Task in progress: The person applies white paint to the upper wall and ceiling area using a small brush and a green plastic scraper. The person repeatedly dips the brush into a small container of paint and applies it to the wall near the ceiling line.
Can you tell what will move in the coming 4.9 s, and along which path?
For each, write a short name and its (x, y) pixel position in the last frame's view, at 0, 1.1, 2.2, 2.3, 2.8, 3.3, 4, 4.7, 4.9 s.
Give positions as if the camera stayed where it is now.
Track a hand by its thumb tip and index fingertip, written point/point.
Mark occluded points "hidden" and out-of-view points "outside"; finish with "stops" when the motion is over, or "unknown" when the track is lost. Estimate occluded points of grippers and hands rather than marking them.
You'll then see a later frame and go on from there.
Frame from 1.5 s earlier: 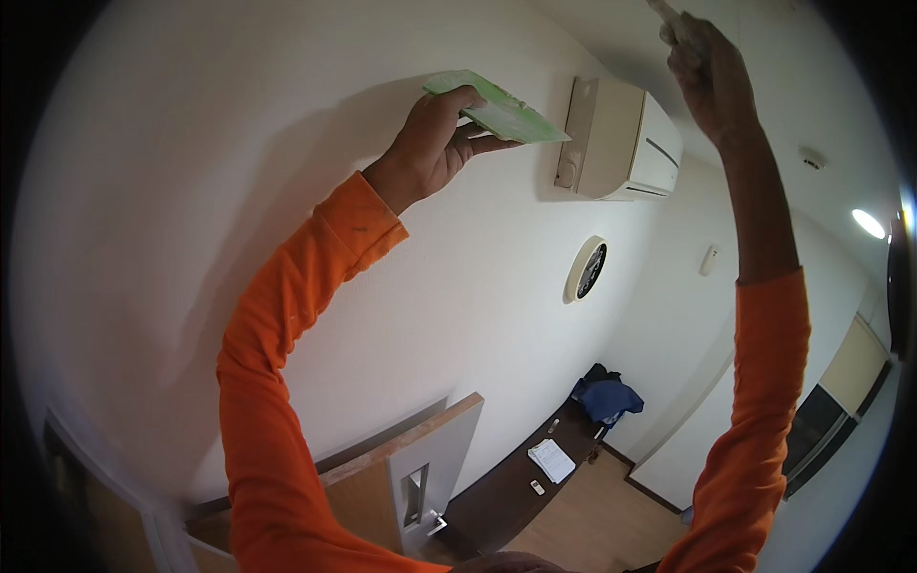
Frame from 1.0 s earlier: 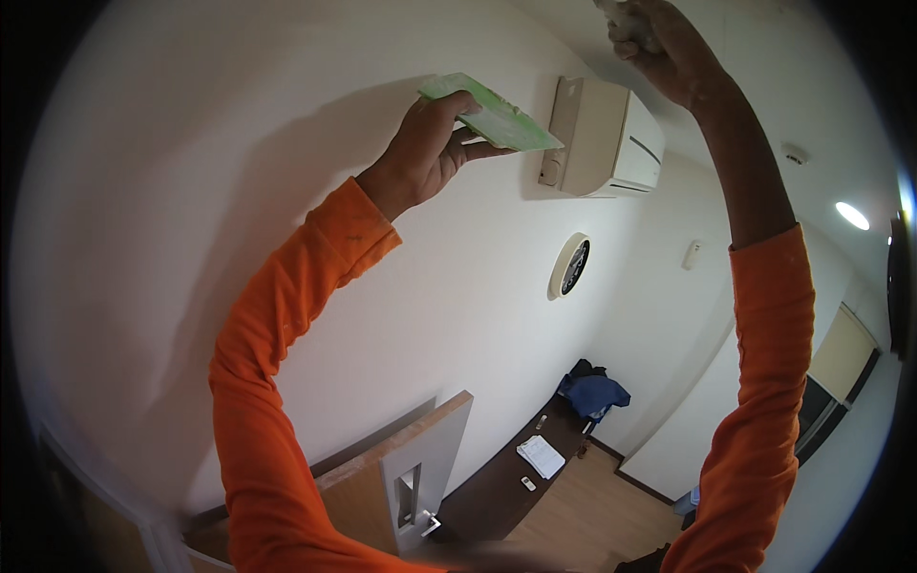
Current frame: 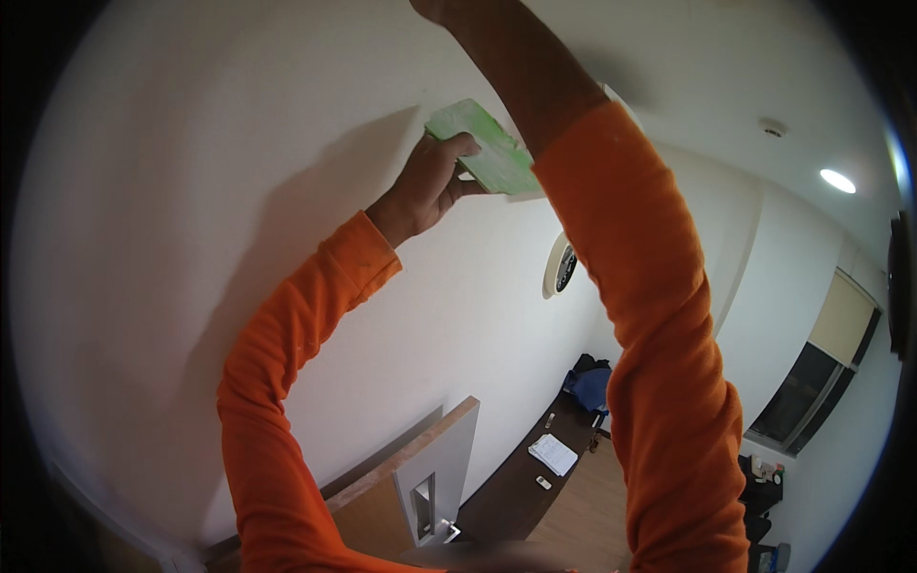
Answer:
green plastic scraper: (484, 146) (540, 265) (551, 272) (523, 272) (537, 275) (537, 281) (538, 283) (563, 348) (576, 416)
metal putty knife: hidden (490, 24) (372, 19) (361, 20) (556, 33) (645, 28) (636, 32) (750, 451) (728, 508)
left hand: (480, 141)/(489, 135) (539, 257)/(544, 235) (549, 265)/(551, 244) (521, 264)/(523, 244) (533, 270)/(538, 244) (534, 277)/(538, 251) (538, 276)/(542, 252) (544, 340)/(555, 321) (559, 403)/(567, 388)
right hand: outside (471, 19)/(482, 16) outside outside (575, 34)/(559, 30) (655, 9)/(628, 10) (642, 8)/(615, 12) (767, 475)/(754, 455) (739, 521)/(732, 509)

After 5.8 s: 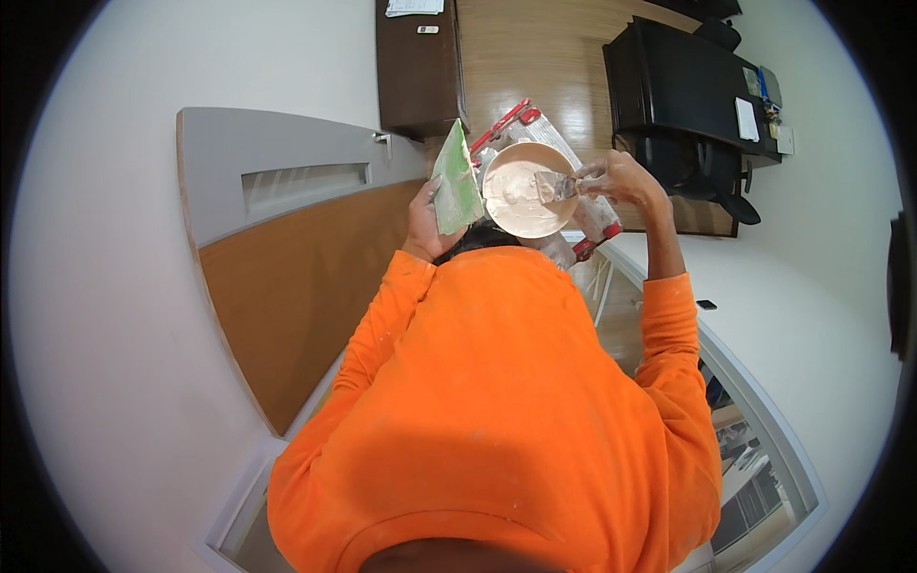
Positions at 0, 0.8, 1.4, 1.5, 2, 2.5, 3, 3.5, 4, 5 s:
metal putty knife: (570, 185) (548, 182) (521, 164) (517, 161) (493, 147) (538, 166) (553, 173) (560, 187) (571, 177) (534, 190)
left hand: (438, 178)/(464, 167) (438, 193)/(462, 178) (439, 189)/(464, 179) (439, 190)/(463, 180) (434, 186)/(461, 176) (435, 188)/(469, 174) (436, 189)/(467, 172) (436, 191)/(465, 176) stops
right hand: (586, 190)/(582, 178) (558, 188)/(555, 179) (514, 192)/(518, 190) (505, 206)/(508, 203) (508, 168)/(515, 167) (543, 180)/(547, 179) (558, 181)/(563, 181) (569, 183)/(573, 180) (581, 178)/(579, 172) (542, 196)/(535, 184)

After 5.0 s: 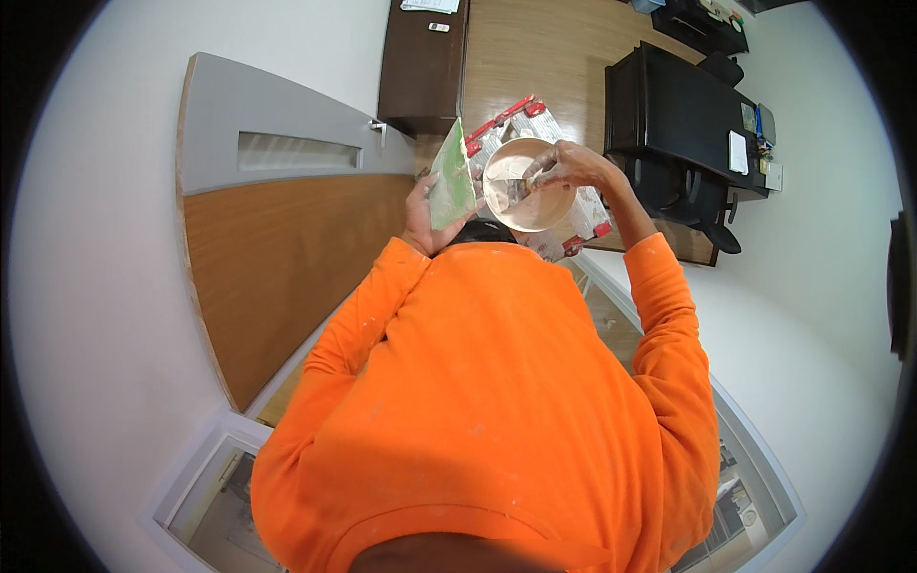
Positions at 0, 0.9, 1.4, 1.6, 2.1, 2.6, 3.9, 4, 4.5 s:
green plastic scraper: (453, 179) (454, 177) (479, 159) (481, 164) (499, 169) (481, 158) hidden hidden hidden
metal putty knife: (530, 182) (583, 197) (565, 185) (581, 193) (572, 185) (544, 169) hidden hidden hidden
left hand: (436, 175)/(464, 163) (429, 161)/(448, 157) (456, 137)/(479, 132) (453, 139)/(479, 135) (471, 141)/(498, 134) (455, 136)/(483, 127) unknown
right hand: (538, 188)/(531, 177) (603, 207)/(596, 198) (579, 217)/(577, 193) (594, 223)/(590, 196) (598, 201)/(576, 178) (549, 206)/(555, 177) (583, 165)/(595, 150) (580, 164)/(592, 149) (587, 181)/(598, 171)

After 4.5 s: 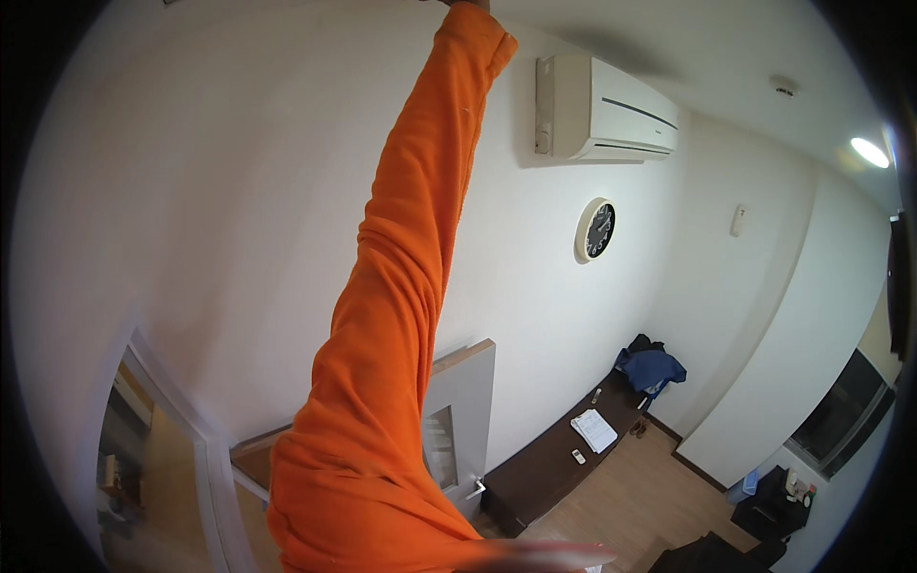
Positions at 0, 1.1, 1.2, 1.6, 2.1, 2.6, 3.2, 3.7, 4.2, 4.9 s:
green plastic scraper: hidden outside outside (425, 15) (422, 12) (418, 9) outside (452, 56) (524, 304) hidden
left hand: outside outside outside (425, 15)/(389, 18) outside (438, 7)/(396, 1) outside (461, 60)/(430, 50) (514, 305)/(514, 288) outside

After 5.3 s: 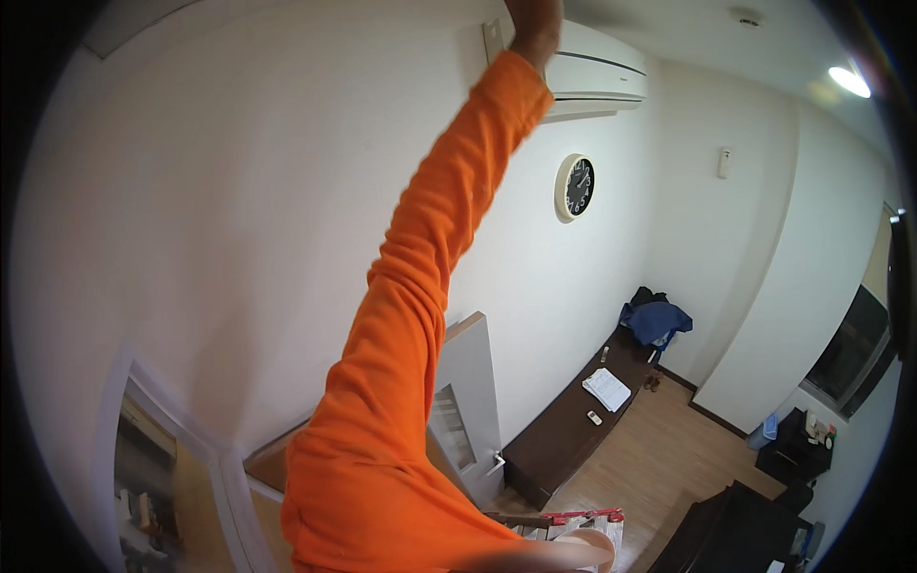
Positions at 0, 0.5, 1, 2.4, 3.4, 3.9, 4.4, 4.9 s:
green plastic scraper: hidden (589, 334) (554, 374) (443, 336) (462, 342) stops
metal putty knife: hidden (639, 525) (619, 448) (690, 157) outside outside outside outside
left hand: outside (563, 346)/(574, 315) (535, 404)/(543, 372) (423, 333)/(432, 329) (448, 343)/(460, 337) (438, 340)/(460, 323) (439, 339)/(462, 324) (444, 340)/(462, 332)
right hand: outside (629, 556)/(649, 543) (619, 477)/(634, 461) (688, 201)/(693, 151) outside outside outside outside

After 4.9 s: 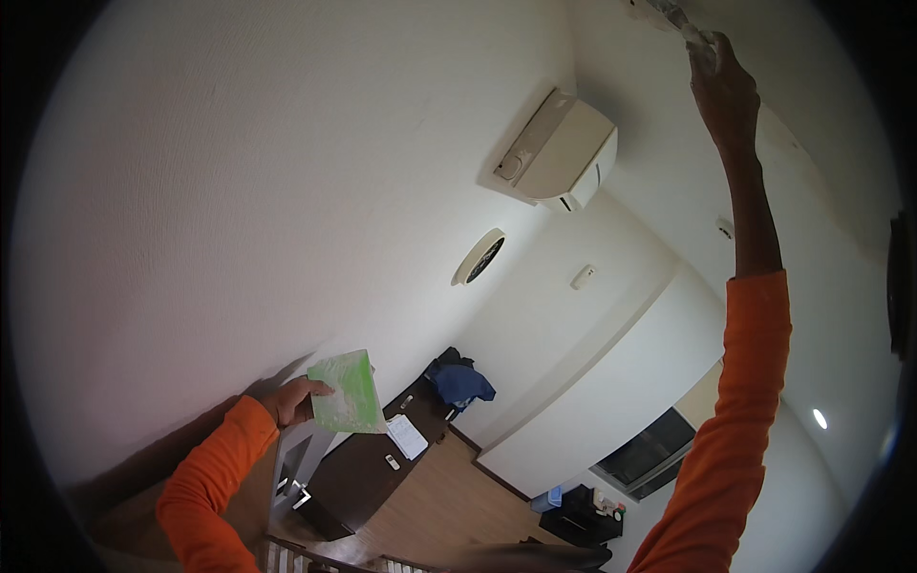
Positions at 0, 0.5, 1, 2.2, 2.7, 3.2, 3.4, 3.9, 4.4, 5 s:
metal putty knife: (688, 29) (635, 61) (596, 42) hidden outside outside outside hidden hidden hidden
right hand: (690, 45)/(705, 37) (633, 81)/(636, 78) (569, 39)/(566, 44) unknown

